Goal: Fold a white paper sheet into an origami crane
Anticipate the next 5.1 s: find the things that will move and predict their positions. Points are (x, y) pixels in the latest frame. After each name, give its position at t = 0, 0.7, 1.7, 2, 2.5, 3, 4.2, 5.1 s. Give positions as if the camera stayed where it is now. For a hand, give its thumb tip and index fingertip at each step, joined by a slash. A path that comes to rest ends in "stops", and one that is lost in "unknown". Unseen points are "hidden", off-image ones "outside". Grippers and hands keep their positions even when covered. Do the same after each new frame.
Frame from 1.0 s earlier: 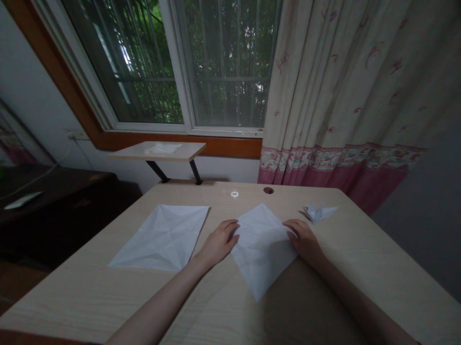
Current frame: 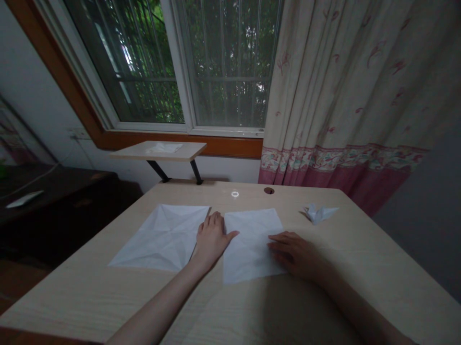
white square paper sheet: (253, 243) (253, 244) (255, 240) (255, 240) (268, 254) (270, 254) (263, 245) (264, 243)
left hand: (235, 230)/(224, 217) (231, 229)/(226, 222) (239, 226)/(237, 228) (242, 232)/(248, 222) (253, 256)/(260, 231) (255, 267)/(266, 245) (239, 244)/(247, 226) (237, 236)/(242, 222)
right hand: (277, 256)/(267, 248) (273, 270)/(258, 252) (265, 280)/(255, 250) (265, 280)/(257, 247) (291, 231)/(286, 225) (292, 232)/(286, 221) (279, 242)/(271, 232) (280, 240)/(273, 231)

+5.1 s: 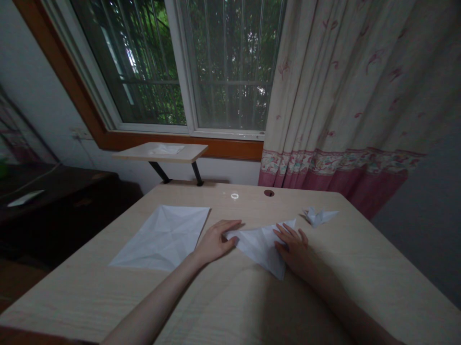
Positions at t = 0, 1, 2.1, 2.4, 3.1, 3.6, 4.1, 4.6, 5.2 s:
left hand: (237, 237)/(242, 223) (252, 254)/(256, 243) (226, 230)/(234, 227) (227, 227)/(235, 226) (249, 248)/(258, 237) (248, 243)/(250, 232) (241, 242)/(246, 232) (241, 242)/(245, 232) (251, 255)/(249, 234)
right hand: (279, 242)/(273, 233) (279, 241)/(272, 232) (281, 242)/(274, 233) (281, 242)/(274, 232) (278, 241)/(272, 233) (278, 244)/(268, 234) (290, 234)/(288, 222) (293, 231)/(288, 228) (280, 242)/(271, 231)

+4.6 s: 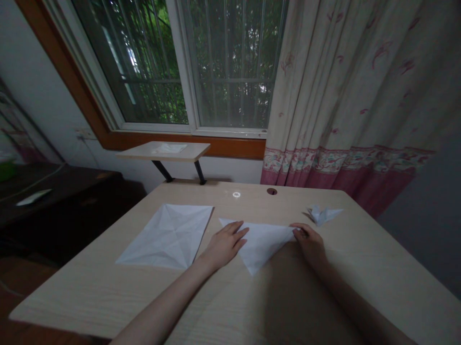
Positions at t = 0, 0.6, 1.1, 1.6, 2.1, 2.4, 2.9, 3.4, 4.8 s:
white square paper sheet: (259, 242) (260, 244) (262, 246) (262, 246) (261, 245) (262, 246) (260, 245) (257, 245) (263, 232)
left hand: (245, 240)/(249, 230) (255, 253)/(253, 232) (258, 258)/(262, 236) (257, 258)/(259, 235) (255, 261)/(254, 232) (254, 270)/(255, 231) (254, 267)/(259, 238) (251, 248)/(255, 226) (252, 253)/(252, 219)
right hand: (297, 229)/(291, 226) (284, 240)/(274, 229) (273, 249)/(265, 232) (272, 253)/(266, 232) (271, 257)/(268, 231) (277, 262)/(272, 231) (277, 263)/(271, 234) (279, 253)/(272, 242) (290, 230)/(286, 221)

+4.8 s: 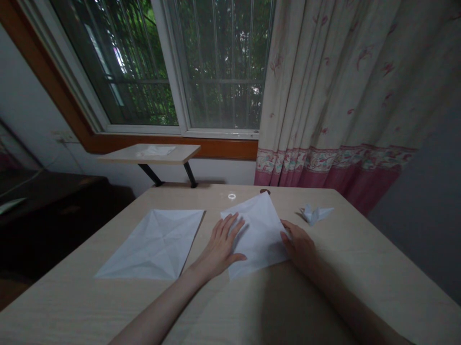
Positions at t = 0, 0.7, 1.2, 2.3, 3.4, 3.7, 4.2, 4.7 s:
left hand: (245, 258)/(245, 222) (246, 255)/(249, 250) (252, 269)/(248, 262) (247, 258)/(242, 253) (258, 278)/(252, 256) (259, 282)/(253, 253) (257, 278)/(254, 245) (253, 266)/(261, 249)
right hand: (284, 232)/(280, 223) (273, 251)/(264, 240) (271, 269)/(264, 241) (283, 235)/(286, 219) (275, 243)/(268, 234) (274, 245)/(265, 236) (275, 247)/(263, 238) (275, 248)/(265, 242)

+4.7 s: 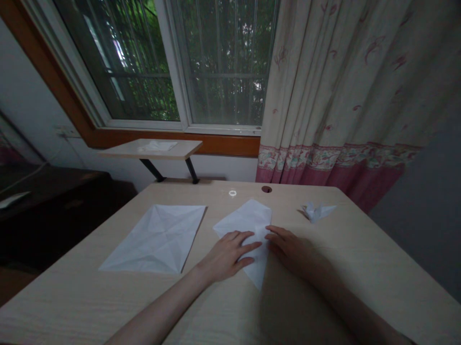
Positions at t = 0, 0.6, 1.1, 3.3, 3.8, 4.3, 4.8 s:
right hand: (275, 245)/(266, 239) (279, 239)/(273, 240) (276, 240)/(275, 243) unknown

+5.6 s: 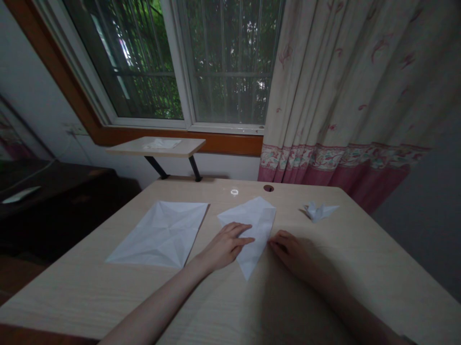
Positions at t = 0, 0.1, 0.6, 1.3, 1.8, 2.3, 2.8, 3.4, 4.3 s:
white square paper sheet: (249, 230) (249, 230) (253, 230) (255, 230) (256, 228) (255, 223) stops
left hand: (239, 244)/(257, 242) (240, 244)/(256, 241) (239, 244)/(257, 239) (243, 255)/(252, 254) (255, 281)/(255, 253) (245, 239)/(243, 244) (242, 238)/(249, 227) (251, 253)/(264, 247) (254, 253)/(262, 239)
right hand: (274, 244)/(270, 248) (275, 244)/(269, 245) (280, 242)/(268, 236) (275, 246)/(270, 249) (274, 244)/(270, 248) (274, 244)/(269, 244) (278, 240)/(271, 234) stops

